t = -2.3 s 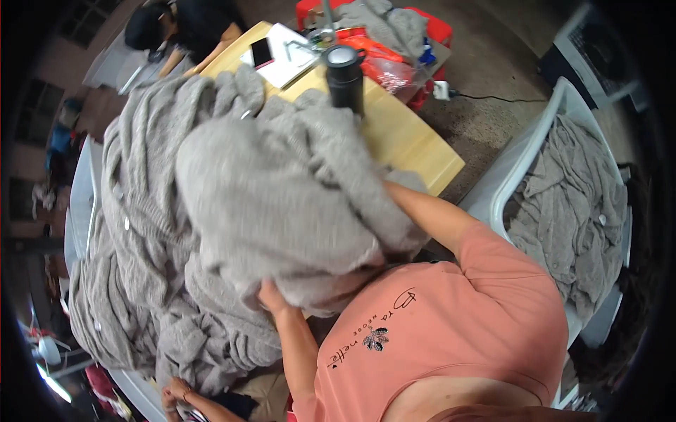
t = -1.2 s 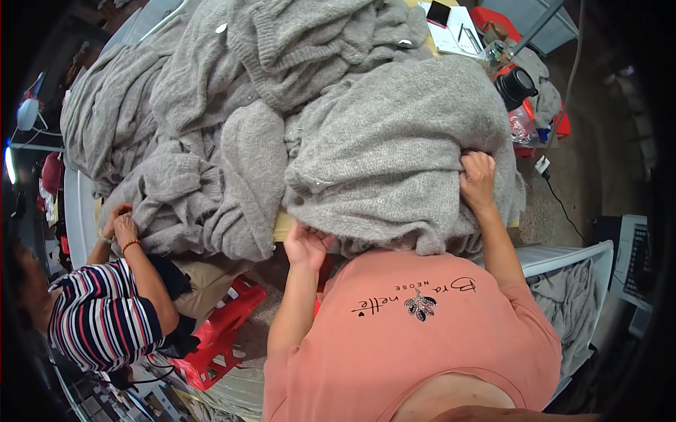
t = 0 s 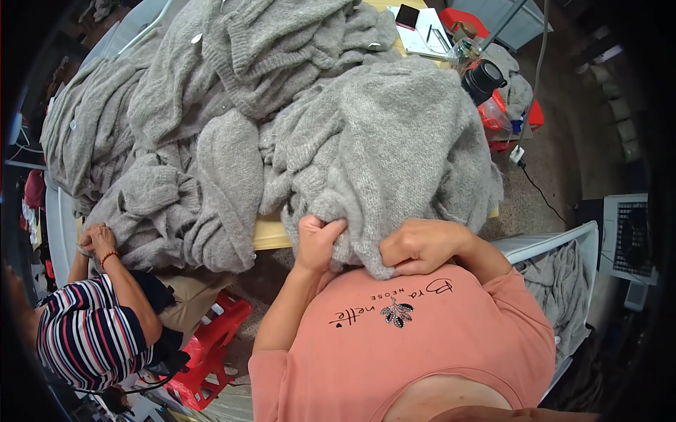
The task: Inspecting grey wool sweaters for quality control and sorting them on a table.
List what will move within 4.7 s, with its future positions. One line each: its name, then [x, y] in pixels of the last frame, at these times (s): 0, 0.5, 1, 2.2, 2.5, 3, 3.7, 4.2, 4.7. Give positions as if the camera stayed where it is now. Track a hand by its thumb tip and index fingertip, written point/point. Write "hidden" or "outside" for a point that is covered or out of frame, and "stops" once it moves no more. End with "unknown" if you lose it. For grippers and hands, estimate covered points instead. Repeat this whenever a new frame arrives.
grey wool buttoned sweater: [391, 164] [397, 174] [341, 35] [374, 142] [372, 152] [365, 146] [383, 134] stops
left hand: [343, 222]/[351, 220] [358, 273]/[353, 269] unknown
right hand: [403, 270]/[401, 266] [406, 138]/[398, 132] [518, 114]/[532, 115] [456, 108]/[445, 96] [452, 151]/[451, 125] [443, 140]/[443, 125] [394, 189]/[387, 178] [390, 198]/[382, 190] [384, 186]/[385, 180]

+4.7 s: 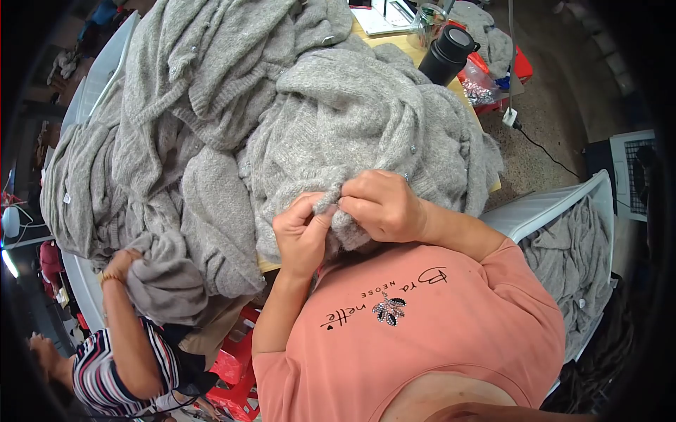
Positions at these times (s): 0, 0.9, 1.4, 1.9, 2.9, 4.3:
grey wool buttoned sweater: [338, 153] [336, 152] [331, 151] [337, 150] [345, 166] [327, 155]
left hand: [330, 209]/[333, 200] [312, 224]/[323, 199] [309, 219]/[315, 201] [315, 220]/[321, 200] [311, 242]/[306, 237] [333, 224]/[329, 210]
right hand: [353, 208]/[351, 204] [353, 206]/[341, 202] [346, 199]/[330, 192] [374, 173]/[364, 159] [437, 198]/[429, 189] [355, 209]/[343, 206]

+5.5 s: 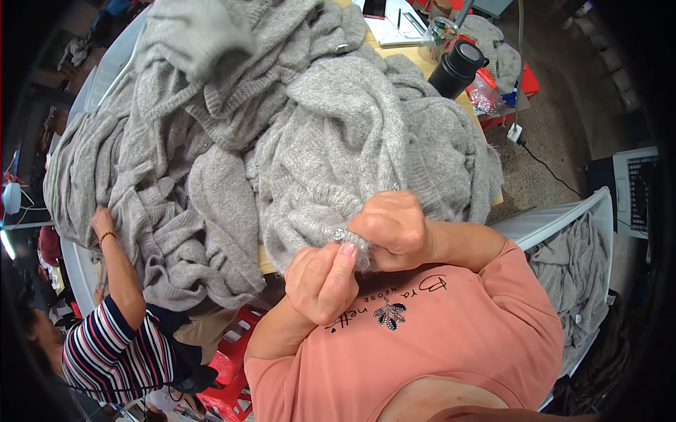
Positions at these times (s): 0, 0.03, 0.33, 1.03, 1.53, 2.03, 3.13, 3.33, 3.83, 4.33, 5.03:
grey wool buttoned sweater: [333, 164] [333, 164] [339, 160] [345, 150] [346, 151] [347, 150] [357, 161] [348, 162] [346, 151] [342, 151] [339, 153]
left hand: [337, 253]/[352, 246] [338, 252]/[352, 244] [306, 217]/[308, 208] [336, 219]/[337, 211] [348, 224]/[347, 223] [343, 221]/[342, 219] [245, 210]/[256, 207] [289, 203]/[295, 198] [337, 203]/[341, 202] [330, 210]/[329, 200] [328, 208]/[327, 206]
right hand: [371, 235]/[355, 230] [370, 234]/[355, 228] [400, 180]/[393, 169] [358, 213]/[353, 204] [350, 213]/[349, 210] [345, 214]/[347, 208] [407, 188]/[406, 169] [404, 203]/[401, 197] [363, 218]/[359, 212] [350, 209]/[341, 196] [353, 211]/[348, 205]

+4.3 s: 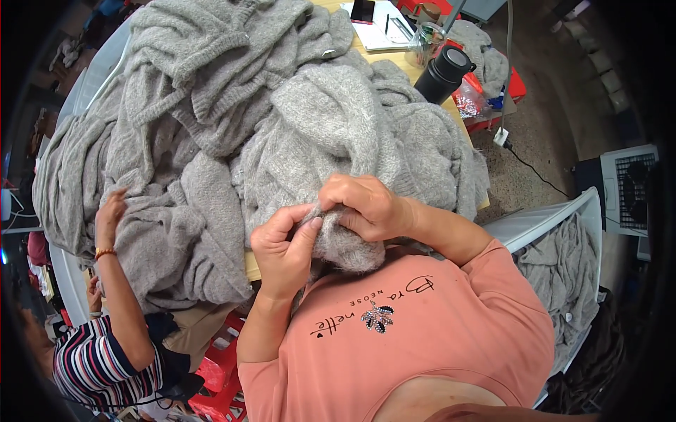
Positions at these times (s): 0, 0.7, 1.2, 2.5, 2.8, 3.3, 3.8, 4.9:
left hand: [315, 218]/[315, 208] [313, 216]/[312, 214] [315, 224]/[313, 222] [293, 225]/[297, 211] [309, 223]/[311, 215] [317, 221]/[318, 220] [226, 239]/[233, 233] [316, 214]/[319, 211]
right hand: [336, 216]/[326, 204] [339, 218]/[333, 212] [342, 227]/[332, 220] [355, 181]/[342, 170] [327, 216]/[319, 209] [323, 214]/[322, 214] [364, 180]/[351, 158] [343, 227]/[336, 223]

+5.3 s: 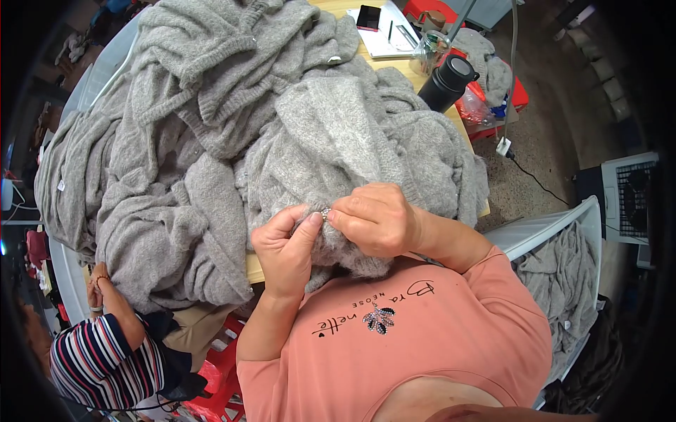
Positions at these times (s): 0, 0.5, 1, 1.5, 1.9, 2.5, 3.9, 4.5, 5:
grey wool buttoned sweater: [330, 169] [328, 160] [328, 165] [327, 165] [343, 179] [346, 184] [557, 278] stops
grey wool buttoned sweater: hidden hidden hidden hidden hidden hidden [497, 206] [497, 206] [318, 187]
left hand: [317, 217]/[318, 211] [311, 232]/[309, 221] [311, 229]/[313, 221] [321, 233]/[321, 226] [360, 262]/[356, 252] [291, 216]/[301, 207] [494, 279]/[502, 268] [321, 245]/[310, 227] [263, 205]/[260, 192]
right hand: [342, 223]/[343, 217] [334, 223]/[329, 220] [340, 227]/[343, 220] [339, 218]/[329, 210] [406, 241]/[408, 233] [382, 259]/[394, 236] [488, 295]/[490, 291] [414, 230]/[421, 201] [364, 202]/[363, 185]

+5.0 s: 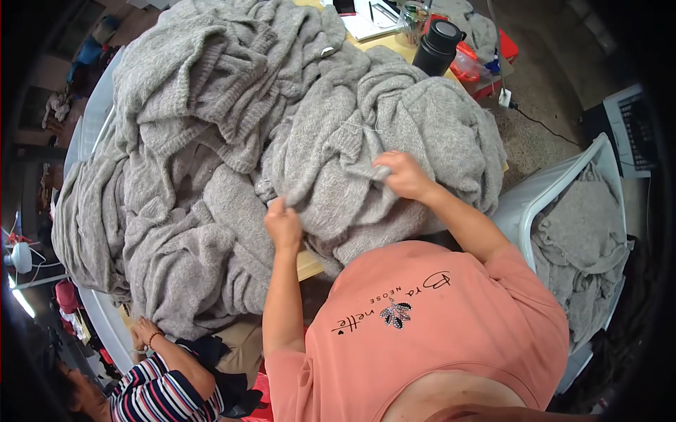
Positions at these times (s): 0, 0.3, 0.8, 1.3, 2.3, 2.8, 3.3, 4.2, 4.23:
grey wool buttoned sweater: [338, 174] [371, 145] [382, 165] [423, 191] [404, 120] [351, 171] [374, 157] [386, 155] [387, 156]
left hand: [286, 205]/[281, 193] [182, 258]/[165, 246] [380, 284]/[389, 275] [318, 200]/[301, 193] [123, 322]/[122, 306] [236, 234]/[231, 231] [276, 209]/[259, 206] [354, 174]/[324, 160] [349, 170]/[319, 159]
right hand: [385, 181]/[380, 164] [518, 122]/[503, 114] [417, 197]/[403, 143] [556, 202]/[524, 204] [545, 98]/[516, 77] [448, 151]/[444, 137] [487, 124]/[493, 109] [398, 157]/[376, 140] [398, 156]/[377, 138]

